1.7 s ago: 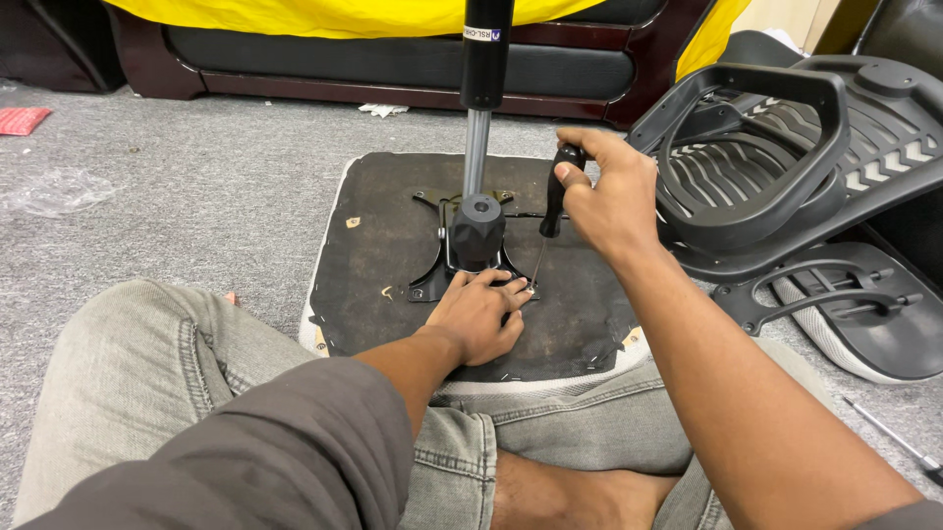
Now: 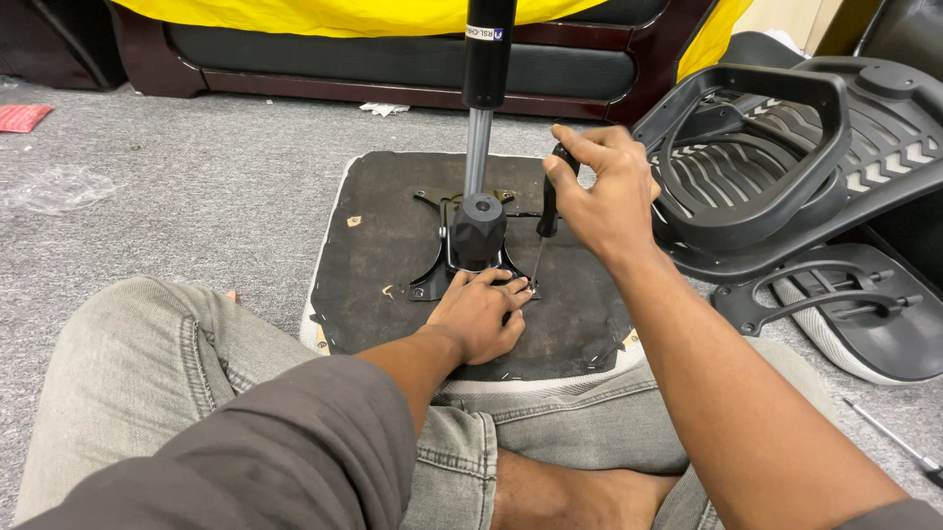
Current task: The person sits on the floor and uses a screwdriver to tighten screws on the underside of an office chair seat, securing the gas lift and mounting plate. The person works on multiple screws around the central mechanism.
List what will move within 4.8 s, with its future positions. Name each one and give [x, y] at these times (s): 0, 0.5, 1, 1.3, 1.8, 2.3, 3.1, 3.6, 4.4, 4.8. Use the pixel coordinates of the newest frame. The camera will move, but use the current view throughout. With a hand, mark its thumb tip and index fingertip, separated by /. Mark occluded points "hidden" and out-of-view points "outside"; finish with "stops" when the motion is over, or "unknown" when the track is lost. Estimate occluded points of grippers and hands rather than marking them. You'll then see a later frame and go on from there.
right hand: [550, 165]/[557, 128] [549, 172]/[567, 139] [562, 169]/[572, 141] [553, 169]/[568, 145] [551, 164]/[556, 143] [566, 163]/[573, 133] [556, 169]/[563, 136] stops

